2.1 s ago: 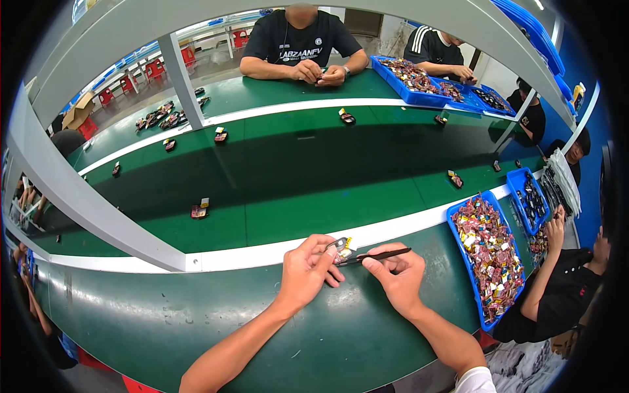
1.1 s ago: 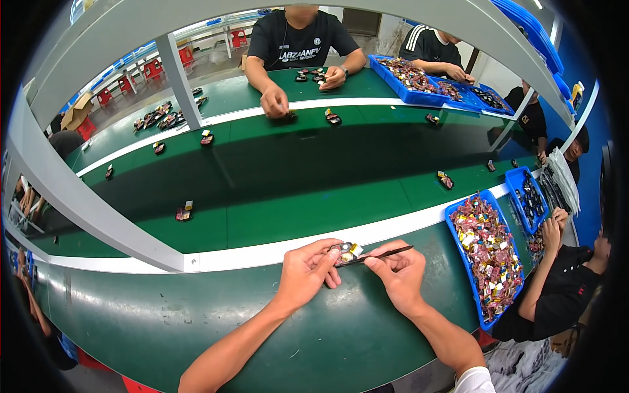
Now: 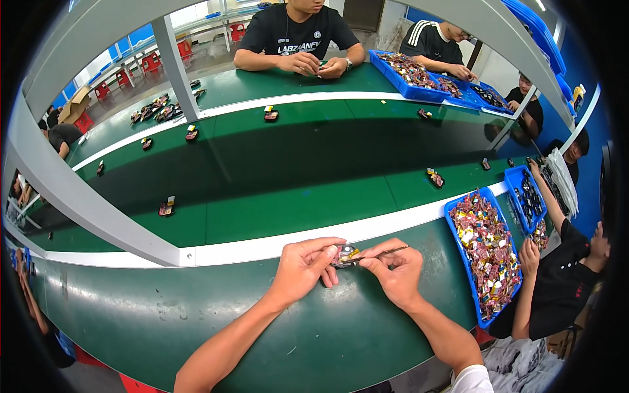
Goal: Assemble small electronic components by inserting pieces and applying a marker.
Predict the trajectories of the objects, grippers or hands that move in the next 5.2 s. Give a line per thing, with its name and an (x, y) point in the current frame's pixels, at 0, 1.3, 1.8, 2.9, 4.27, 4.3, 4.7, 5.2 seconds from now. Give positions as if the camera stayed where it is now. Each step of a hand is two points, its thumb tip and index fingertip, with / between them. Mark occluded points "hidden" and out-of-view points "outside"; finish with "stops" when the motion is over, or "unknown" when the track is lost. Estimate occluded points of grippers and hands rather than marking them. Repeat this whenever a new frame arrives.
black tweezers: (379, 253) (375, 260) (376, 260) (371, 260) (373, 253) (372, 253) (369, 254) (359, 253)
small black electronic module with battery: (345, 255) (345, 253) (345, 252) (341, 250) (288, 199) (278, 192) (211, 184) (211, 184)
left hand: (335, 248)/(345, 244) (331, 246)/(342, 244) (331, 245)/(341, 243) (335, 248)/(338, 242) (284, 195)/(285, 192) (272, 189)/(270, 187) (323, 182)/(314, 185) (364, 191)/(349, 196)
right hand: (362, 258)/(367, 253) (360, 263)/(364, 259) (359, 263)/(364, 260) (356, 262)/(361, 259) (359, 255)/(365, 250) (358, 255)/(364, 250) (354, 254)/(360, 250) (350, 251)/(356, 244)

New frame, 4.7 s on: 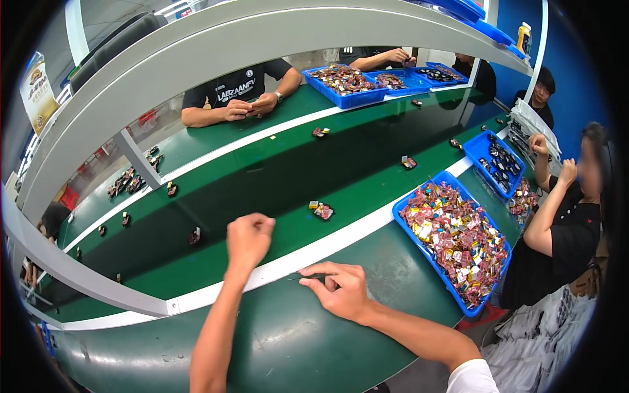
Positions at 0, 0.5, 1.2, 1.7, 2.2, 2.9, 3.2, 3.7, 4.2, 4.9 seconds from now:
black tweezers: (318, 276) (306, 277) (305, 273) (326, 263) stops
small black electronic module with battery: (322, 210) (332, 209) (288, 244) (256, 287) (244, 287) (253, 291) stops
left hand: (266, 218)/(261, 223) (311, 214)/(298, 223) (259, 240)/(258, 244) (277, 274)/(280, 276) (284, 276)/(285, 273) (286, 279)/(288, 277) (286, 278)/(287, 276) (287, 278)/(288, 277) (287, 280)/(290, 277) (288, 277)/(294, 276)
right hand: (305, 279)/(307, 275) (297, 277)/(300, 270) (296, 279)/(304, 278) (313, 272)/(315, 267) (314, 274)/(318, 268) stops

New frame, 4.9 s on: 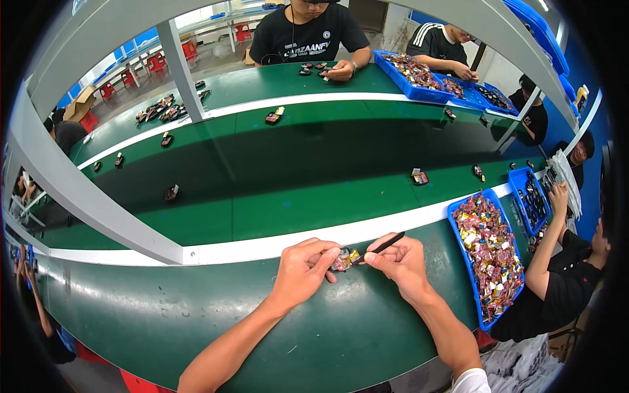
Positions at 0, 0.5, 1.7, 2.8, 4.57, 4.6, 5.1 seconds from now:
black tweezers: (379, 248) (383, 251) (377, 257) (376, 265) (377, 257) stops
small black electronic module with battery: (344, 259) (346, 258) (347, 267) (343, 258) (264, 186) (263, 186) (247, 190)
left hand: (337, 251)/(341, 251) (337, 254)/(344, 242) (336, 259)/(346, 250) (335, 253)/(340, 244) (254, 175)/(244, 168) (270, 177)/(257, 167) (354, 195)/(321, 162)
right hand: (368, 257)/(370, 250) (367, 258)/(371, 251) (363, 265)/(368, 260) (361, 268)/(367, 263) (364, 258)/(371, 253) stops

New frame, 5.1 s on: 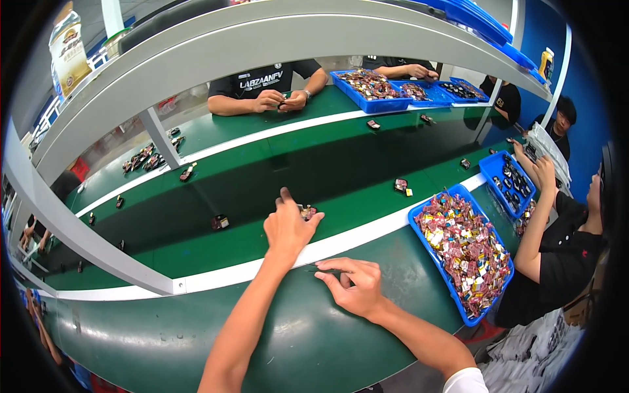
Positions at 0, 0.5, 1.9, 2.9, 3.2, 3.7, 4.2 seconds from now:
black tweezers: (332, 271) (328, 272) (341, 261) stops
small black electronic module with battery: (308, 212) (302, 220) (271, 265) stops
left hand: (318, 215)/(283, 189) (296, 213)/(285, 224) (301, 261)/(301, 262) stops

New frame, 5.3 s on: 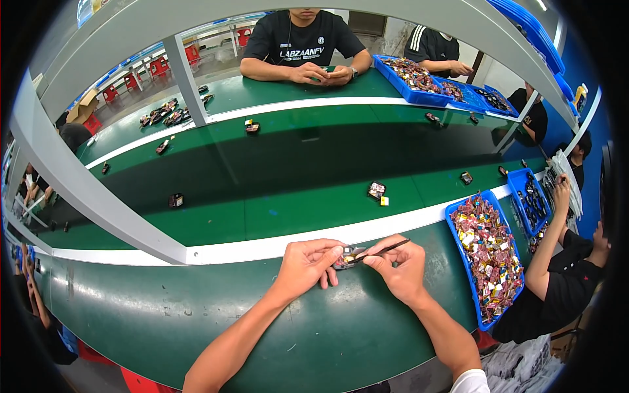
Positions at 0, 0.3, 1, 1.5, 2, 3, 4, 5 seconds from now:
black tweezers: (381, 252) (379, 255) (377, 256) (377, 256) (376, 259) (374, 262) (374, 262) (370, 267)
right hand: (366, 257)/(370, 252) (363, 260)/(367, 256) (363, 261)/(368, 256) (362, 260)/(366, 255) (362, 262)/(368, 256) (360, 265)/(366, 264) (360, 265)/(364, 264) (356, 267)/(361, 264)

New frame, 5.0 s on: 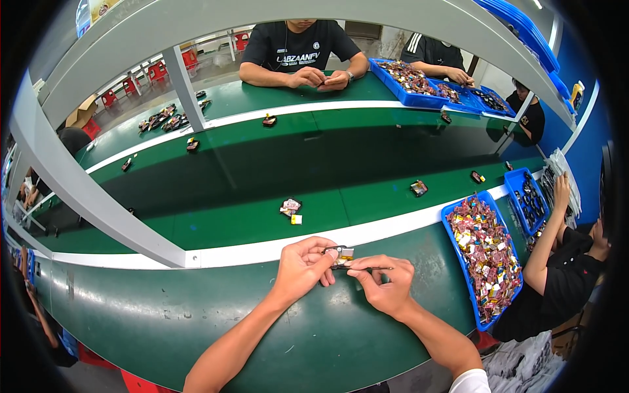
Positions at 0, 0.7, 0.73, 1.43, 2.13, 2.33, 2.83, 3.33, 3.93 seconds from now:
small black electronic module with battery: (340, 256) (340, 257) (341, 257) (343, 258) (324, 254) (238, 195) hidden hidden (191, 206)
small black electronic module with battery: (290, 208) (290, 208) (290, 208) (290, 208) (290, 208) (290, 208) (290, 208) (231, 228) (323, 262)
left hand: (336, 253)/(338, 249) (336, 251)/(338, 251) (336, 251)/(338, 251) (339, 256)/(338, 251) (314, 247)/(313, 243) (239, 197)/(238, 193) (249, 214)/(251, 203) (236, 214)/(227, 213) (318, 249)/(318, 250)

